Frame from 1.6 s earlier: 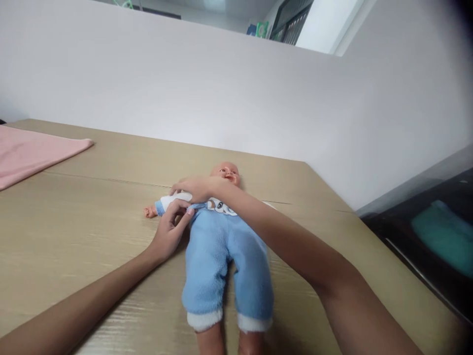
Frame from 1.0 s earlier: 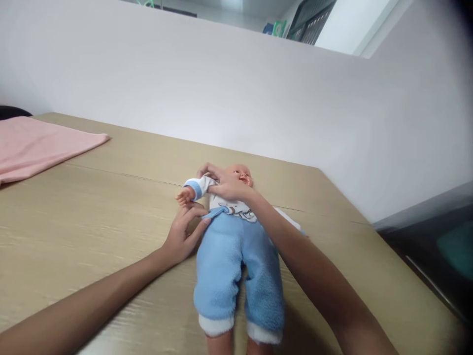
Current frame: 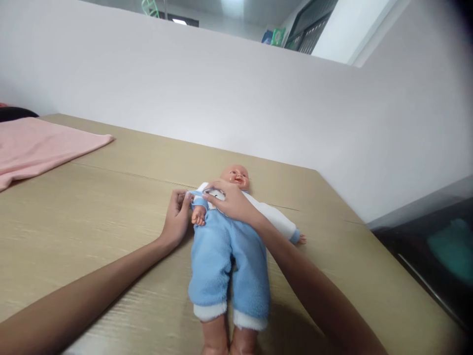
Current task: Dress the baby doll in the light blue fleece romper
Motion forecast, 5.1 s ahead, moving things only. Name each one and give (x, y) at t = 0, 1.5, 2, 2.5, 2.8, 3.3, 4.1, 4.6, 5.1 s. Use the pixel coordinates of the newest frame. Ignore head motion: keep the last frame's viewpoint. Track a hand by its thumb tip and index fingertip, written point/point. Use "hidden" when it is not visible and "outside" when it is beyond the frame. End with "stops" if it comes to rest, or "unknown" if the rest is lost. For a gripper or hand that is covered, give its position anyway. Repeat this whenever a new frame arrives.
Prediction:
baby doll in white shirt: (229, 223) (238, 221) (240, 221) (243, 223) (242, 223) (242, 222) (240, 223) (241, 227) (243, 231)
light blue fleece romper: (230, 248) (239, 245) (242, 245) (244, 247) (243, 247) (242, 247) (242, 247) (237, 249) (240, 253)
right hand: (203, 195)/(202, 194) (224, 191)/(225, 192) (226, 189)/(227, 192) (233, 193)/(240, 198) (233, 193)/(239, 197) (233, 194)/(243, 200) (290, 239)/(290, 222) (309, 231)/(313, 216) (264, 224)/(271, 217)

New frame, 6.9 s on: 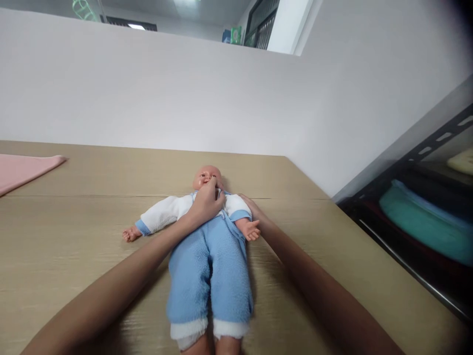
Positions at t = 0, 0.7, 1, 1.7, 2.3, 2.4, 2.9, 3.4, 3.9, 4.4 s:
baby doll in white shirt: (209, 229) (208, 228) (208, 229) (208, 228) (208, 228) (207, 228) (206, 229) (198, 223) (178, 211) (171, 204)
light blue fleece romper: (209, 254) (208, 254) (209, 254) (207, 254) (209, 254) (208, 254) (206, 254) (194, 250) (175, 243) (164, 233)
left hand: (220, 192)/(221, 191) (217, 195)/(222, 193) (219, 195)/(223, 195) (222, 194)/(225, 192) (231, 230)/(228, 215) (231, 226)/(226, 209) (236, 206)/(231, 197) (198, 182)/(198, 188) unknown

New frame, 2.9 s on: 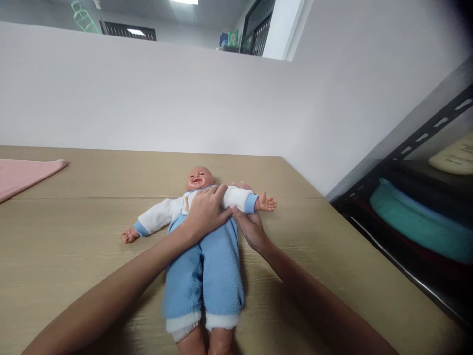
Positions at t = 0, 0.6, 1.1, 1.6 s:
baby doll in white shirt: (202, 227) (195, 221) (176, 210) (169, 204)
light blue fleece romper: (202, 250) (191, 246) (171, 237) (162, 228)
left hand: (231, 205)/(227, 197) (195, 183)/(195, 188) unknown
right hand: (230, 206)/(240, 182) (219, 213)/(215, 210) (189, 217)/(188, 214) (182, 190)/(176, 195)

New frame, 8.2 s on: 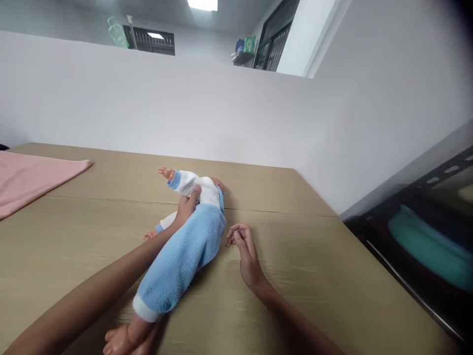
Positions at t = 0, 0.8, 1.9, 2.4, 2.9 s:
baby doll in white shirt: hidden (210, 234) (219, 238) stops
light blue fleece romper: hidden (205, 258) (216, 260) stops
right hand: (236, 230)/(232, 233) (247, 226)/(233, 232) unknown

